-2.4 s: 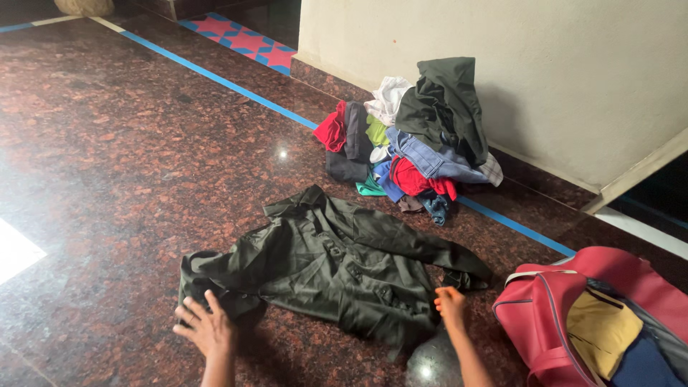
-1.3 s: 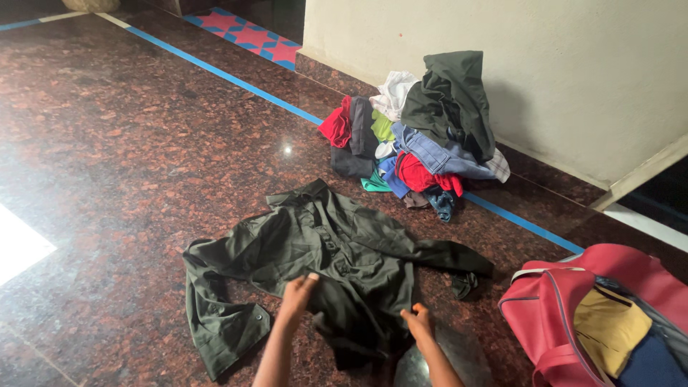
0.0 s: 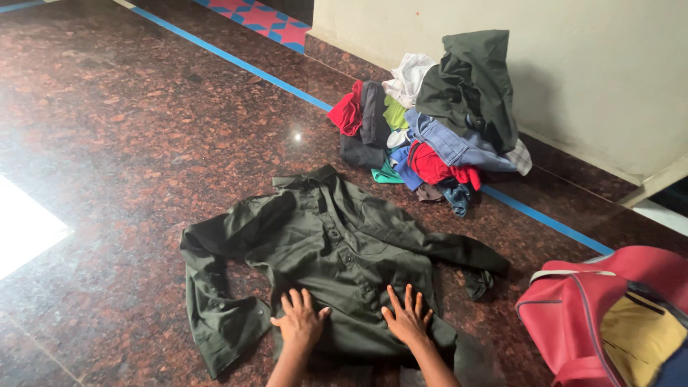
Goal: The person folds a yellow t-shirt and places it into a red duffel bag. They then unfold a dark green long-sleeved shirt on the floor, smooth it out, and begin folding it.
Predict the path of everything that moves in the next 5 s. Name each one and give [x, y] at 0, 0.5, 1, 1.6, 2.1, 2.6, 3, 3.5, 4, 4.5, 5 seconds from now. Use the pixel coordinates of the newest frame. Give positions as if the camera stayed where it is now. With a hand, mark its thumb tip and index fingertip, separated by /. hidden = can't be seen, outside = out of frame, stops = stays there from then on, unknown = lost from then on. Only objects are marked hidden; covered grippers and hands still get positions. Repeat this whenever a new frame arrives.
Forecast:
dark green long-sleeved button-up shirt: [344, 263] [327, 241] [333, 244] [335, 248] [334, 252] [335, 261] [333, 253] [332, 249] [328, 247] [329, 247] [336, 253]
left hand: [328, 309]/[304, 288] [309, 286]/[288, 258] [283, 315]/[257, 303] [310, 325]/[300, 296] [278, 320]/[264, 299] [271, 350]/[251, 337] [364, 316]/[349, 291] [365, 358]/[368, 338] [334, 318]/[335, 314] [321, 320]/[324, 314] [357, 336]/[353, 333]
right hand: [383, 309]/[390, 287] [370, 278]/[378, 259] [413, 269]/[416, 250] [410, 316]/[412, 307] [407, 303]/[405, 304] [426, 306]/[434, 292] [437, 308]/[439, 298] [405, 319]/[417, 291] [412, 315]/[417, 315] [418, 304]/[418, 305] [428, 302]/[438, 284]

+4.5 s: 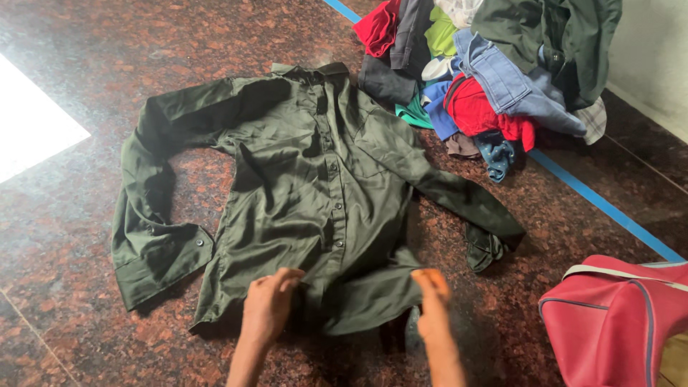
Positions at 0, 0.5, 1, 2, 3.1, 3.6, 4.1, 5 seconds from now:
dark green long-sleeved button-up shirt: [323, 193] [330, 202] [332, 205] [334, 206] [334, 208] [331, 205] [334, 208] [332, 212]
left hand: [296, 278]/[301, 271] [335, 304]/[332, 298] [352, 349]/[351, 302] [346, 315]/[342, 312] [349, 361]/[351, 335] [367, 352]/[365, 345] [374, 368]/[375, 358] [251, 319]/[232, 336]
right hand: [417, 277]/[418, 278] [430, 278]/[447, 260] [393, 289]/[399, 266] [409, 290]/[401, 290] [397, 318]/[399, 308] [396, 323]/[399, 309] [395, 339]/[392, 323] [377, 310]/[373, 287]

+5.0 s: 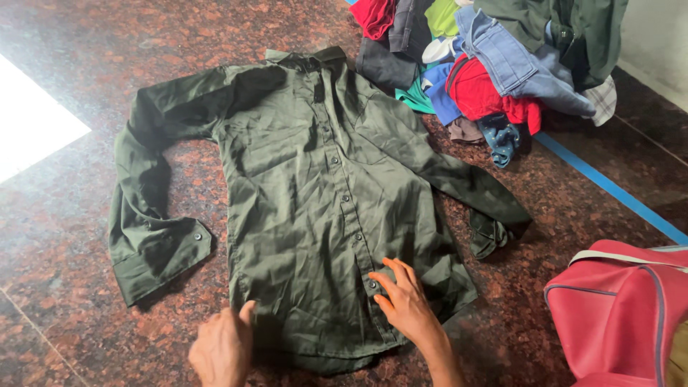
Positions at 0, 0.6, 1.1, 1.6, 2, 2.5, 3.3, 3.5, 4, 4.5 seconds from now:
dark green long-sleeved button-up shirt: [330, 199] [329, 199] [331, 198] [345, 207] [357, 206] [351, 211] [355, 224] [343, 225] [314, 220] [305, 225]
left hand: [251, 307]/[232, 324] [244, 346]/[218, 322] [332, 272]/[311, 242] [364, 286]/[338, 260] [326, 254]/[316, 238] [299, 257]/[278, 234] [285, 216]/[270, 192] [261, 219]/[243, 195] [222, 235]/[196, 216] [219, 232]/[194, 211]
right hand: [376, 296]/[372, 274] [370, 313]/[374, 267] [372, 298]/[382, 261] [380, 294]/[389, 259] [373, 284]/[390, 251] [370, 284]/[389, 250] [376, 292]/[399, 253] [375, 287]/[393, 251] [441, 276]/[445, 265] [454, 288]/[436, 265]

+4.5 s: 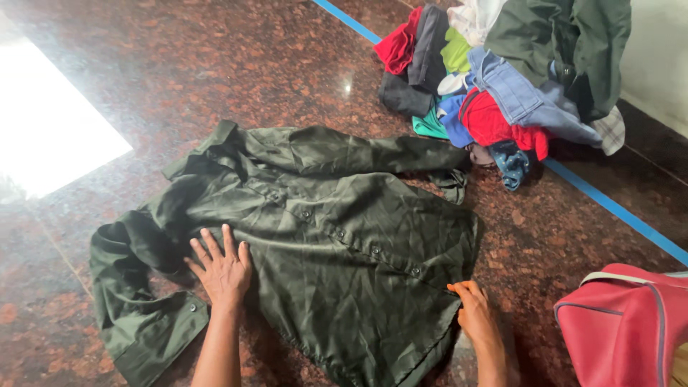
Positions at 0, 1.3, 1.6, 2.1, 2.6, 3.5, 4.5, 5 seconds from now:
dark green long-sleeved button-up shirt: [323, 242] [203, 295] [276, 261] [289, 232] [306, 221] [311, 216] [322, 212] [319, 212]
left hand: [244, 246]/[223, 226] [82, 198]/[74, 199] [239, 144]/[223, 142] [332, 251]/[309, 251] [394, 192]/[388, 177] [436, 215]/[419, 196] [395, 300]/[395, 292] [347, 297]/[347, 294]
right hand: [467, 308]/[449, 284] [421, 339]/[416, 341] [438, 314]/[434, 313] [449, 308]/[453, 304] [452, 298]/[458, 305] [444, 298]/[461, 288] [477, 277]/[491, 253] [470, 288]/[470, 272]

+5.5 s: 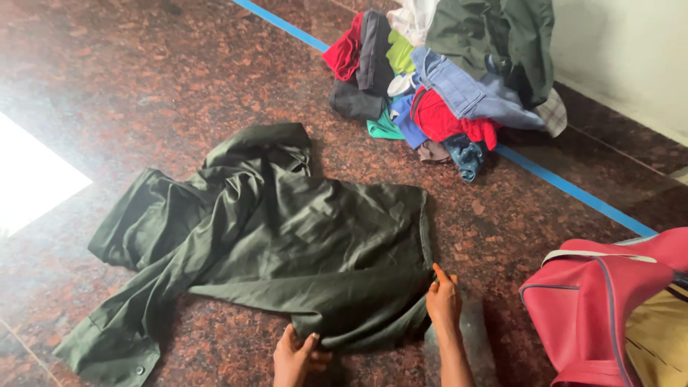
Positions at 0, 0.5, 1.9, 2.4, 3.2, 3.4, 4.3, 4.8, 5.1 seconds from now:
dark green long-sleeved button-up shirt: [285, 236] [283, 233] [296, 240] [296, 258] [259, 298] [259, 298] [277, 258] [240, 249] [236, 233]
left hand: [317, 328]/[309, 320] [319, 329]/[303, 315] [336, 328]/[329, 316] [344, 350]/[337, 320] [249, 343]/[250, 310] [248, 351]/[246, 316] [196, 288]/[197, 276] [170, 273]/[146, 248] [179, 265]/[154, 241]
right hand: [436, 282]/[436, 264] [431, 257]/[425, 245] [385, 280]/[400, 257] [366, 289]/[379, 266] [362, 308]/[380, 272] [345, 306]/[363, 271] [256, 306]/[255, 267] [139, 247]/[148, 234] [208, 81]/[213, 81]

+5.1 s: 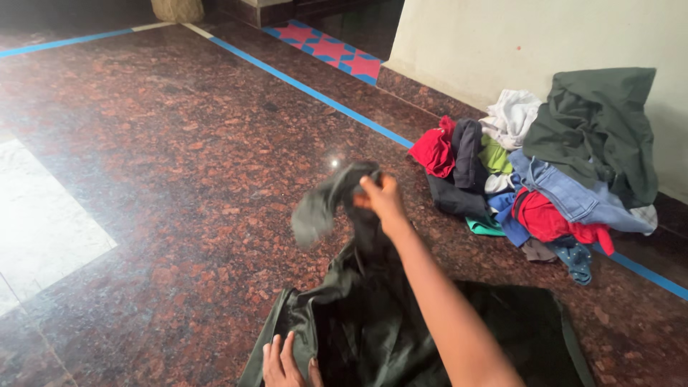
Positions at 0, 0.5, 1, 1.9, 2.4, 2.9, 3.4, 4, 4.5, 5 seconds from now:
dark green long-sleeved button-up shirt: [398, 333] [395, 320] [413, 332] [427, 311] [424, 307] [413, 319] [408, 321] stops
left hand: [311, 361]/[289, 334] [283, 369]/[240, 340] [297, 364]/[277, 356] [322, 344]/[299, 308] [346, 365]/[331, 348] [321, 358]/[315, 345] [317, 363]/[300, 336] [296, 333]/[278, 331] [297, 372]/[303, 354] outside/[305, 371]
right hand: [363, 178]/[361, 176] [396, 274]/[394, 265] [424, 314]/[432, 291] [354, 319]/[362, 308] [393, 325]/[387, 325] [426, 307]/[436, 285] [427, 303]/[439, 282] stops

